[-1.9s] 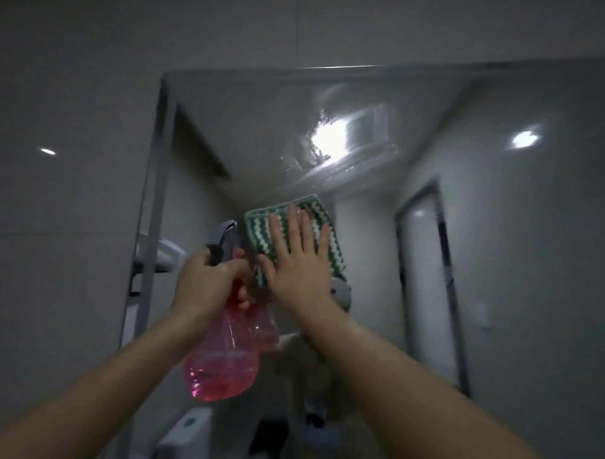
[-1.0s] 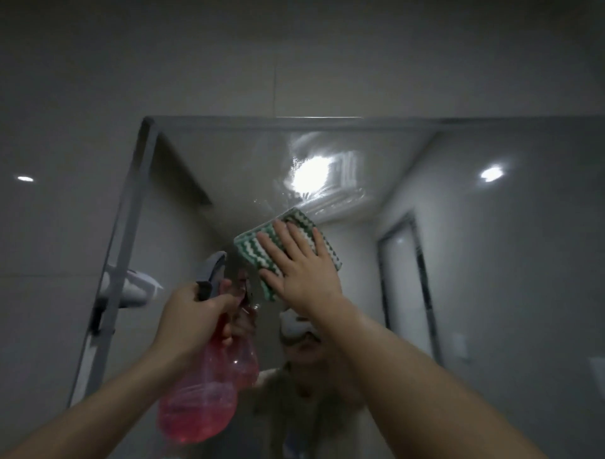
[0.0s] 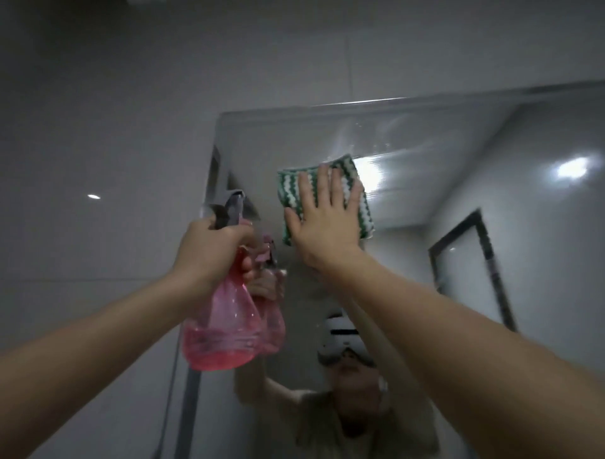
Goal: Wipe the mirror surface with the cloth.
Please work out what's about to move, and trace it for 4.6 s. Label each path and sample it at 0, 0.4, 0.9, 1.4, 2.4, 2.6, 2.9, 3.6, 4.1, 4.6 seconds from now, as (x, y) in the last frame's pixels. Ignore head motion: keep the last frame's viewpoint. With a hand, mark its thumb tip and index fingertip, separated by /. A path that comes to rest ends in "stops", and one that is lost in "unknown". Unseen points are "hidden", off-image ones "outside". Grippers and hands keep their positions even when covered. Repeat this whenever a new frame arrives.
pink spray bottle: (225, 310) (120, 332) (266, 280) (424, 253) (139, 266) (140, 259) (162, 241) (332, 245) (520, 288) (403, 301)
green and white striped cloth: (324, 201) (242, 226) (392, 159) (498, 149) (243, 173) (237, 167) (237, 144) (453, 126) outside (457, 192)
left hand: (257, 242)/(260, 234) (165, 252)/(169, 237) (295, 215)/(298, 199) (446, 191)/(446, 179) (168, 202)/(172, 193) (165, 195)/(169, 187) (184, 182)/(186, 175) (345, 185)/(350, 178) (541, 220)/(533, 206) (422, 227)/(433, 221)
right hand: (288, 204)/(304, 167) (204, 237)/(216, 195) (361, 160)/(368, 127) (466, 147)/(477, 113) (210, 179)/(221, 145) (205, 172)/(210, 141) (206, 150)/(211, 119) (425, 127)/(437, 98) (591, 150)/(603, 119) (423, 191)/(437, 153)

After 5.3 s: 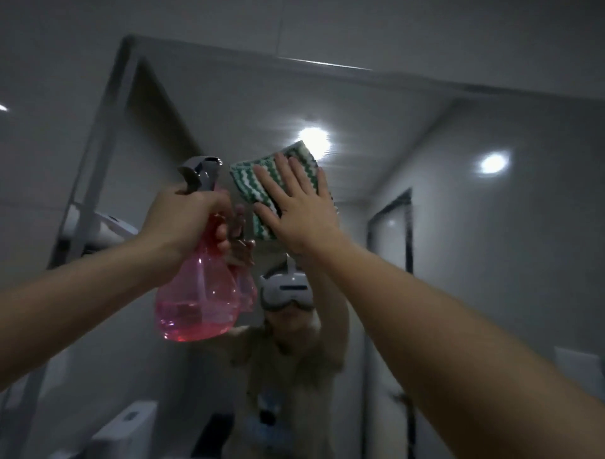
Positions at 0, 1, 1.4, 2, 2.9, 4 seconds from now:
pink spray bottle: (199, 278) (302, 373) (86, 439) outside outside outside
green and white striped cloth: (282, 191) (439, 267) (283, 303) (250, 392) outside outside
left hand: (231, 214)/(238, 207) (337, 301)/(337, 280) (143, 340)/(155, 309) outside outside outside
right hand: (256, 201)/(257, 163) (404, 271)/(426, 234) (247, 323)/(262, 277) (216, 429)/(229, 376) outside outside

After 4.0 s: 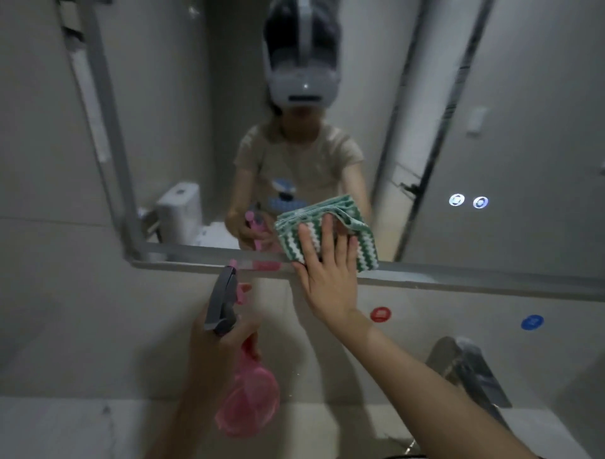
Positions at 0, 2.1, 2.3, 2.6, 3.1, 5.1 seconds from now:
pink spray bottle: (246, 373) hidden (446, 370) (500, 371) (477, 358) (80, 394)
green and white striped cloth: (326, 235) (468, 258) (515, 250) (520, 250) (566, 180) (202, 219)
right hand: (297, 255)/(309, 218) (451, 274)/(459, 243) (496, 266)/(512, 234) (503, 265)/(518, 232) (538, 179)/(567, 146) (179, 243)/(177, 206)

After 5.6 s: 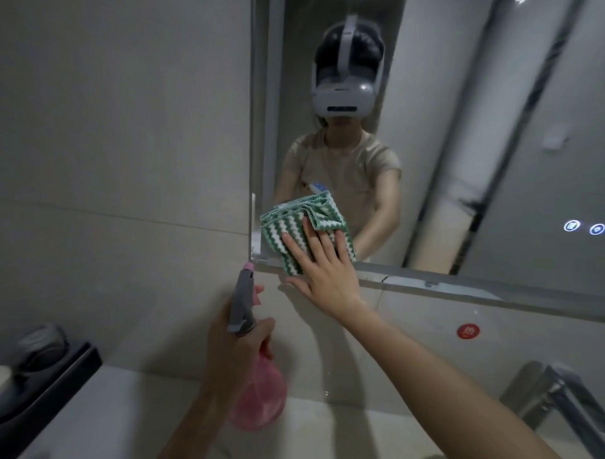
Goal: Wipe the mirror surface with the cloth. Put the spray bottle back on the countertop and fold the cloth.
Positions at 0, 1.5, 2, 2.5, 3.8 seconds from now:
pink spray bottle: (255, 369) (256, 448) outside outside outside
green and white striped cloth: (306, 233) (309, 335) (313, 398) outside outside
left hand: (270, 324)/(266, 291) (280, 386)/(265, 341) outside/(275, 416) outside outside
right hand: (289, 271)/(290, 229) (333, 321)/(321, 308) (352, 388)/(330, 363) outside/(308, 434) outside

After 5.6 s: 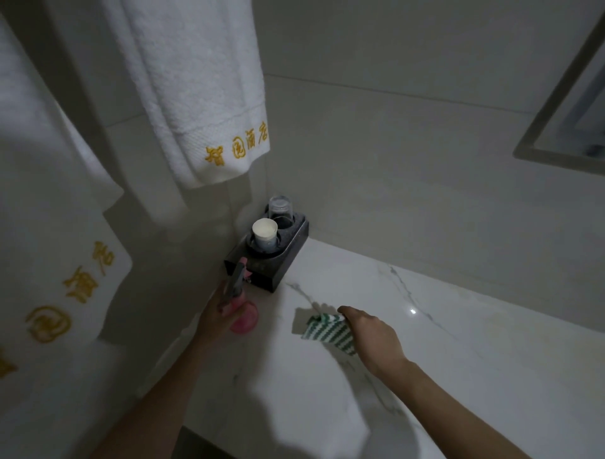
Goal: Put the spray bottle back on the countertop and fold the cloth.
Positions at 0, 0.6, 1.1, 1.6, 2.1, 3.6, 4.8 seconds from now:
green and white striped cloth: (332, 331) (348, 362) (444, 389) (495, 412) (494, 392) (476, 446) (469, 444)
left hand: (248, 305)/(230, 286) (251, 353)/(219, 321) (434, 386)/(426, 337) (493, 422)/(491, 386) (497, 379)/(487, 377) (460, 435)/(454, 430) (442, 407)/(440, 412)
right hand: (353, 329)/(337, 305) (366, 359)/(355, 344) (465, 390)/(449, 369) (513, 411)/(499, 393) (516, 397)/(504, 389) (512, 455)/(496, 433) outside/(482, 437)

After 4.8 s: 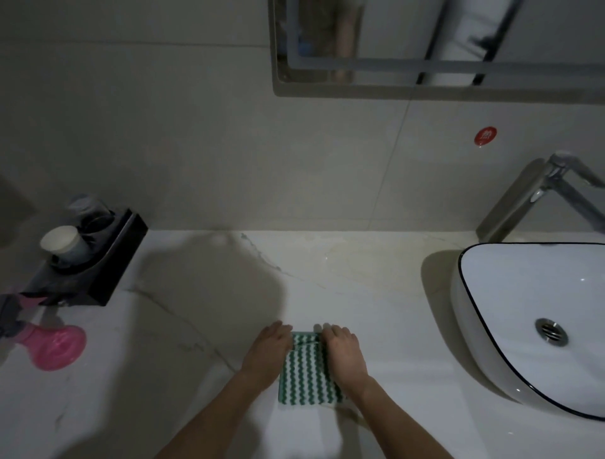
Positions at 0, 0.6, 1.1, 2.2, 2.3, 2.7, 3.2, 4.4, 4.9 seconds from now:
green and white striped cloth: (309, 368) (311, 369) (313, 347) (293, 293) (298, 290) (303, 292) (310, 295) (312, 370) (312, 355)
left hand: (283, 348)/(288, 351) (294, 348)/(301, 348) (301, 320)/(302, 318) (237, 262)/(237, 241) (223, 264)/(223, 246) (221, 269)/(227, 267) (227, 254)/(231, 251) (235, 402)/(240, 406) (252, 339)/(253, 338)
right hand: (323, 383)/(317, 357) (342, 360)/(323, 342) (339, 325)/(332, 312) (339, 247)/(336, 249) (360, 243)/(355, 245) (380, 251)/(374, 249) (382, 243)/(380, 242) (381, 387)/(388, 394) (373, 335)/(375, 342)

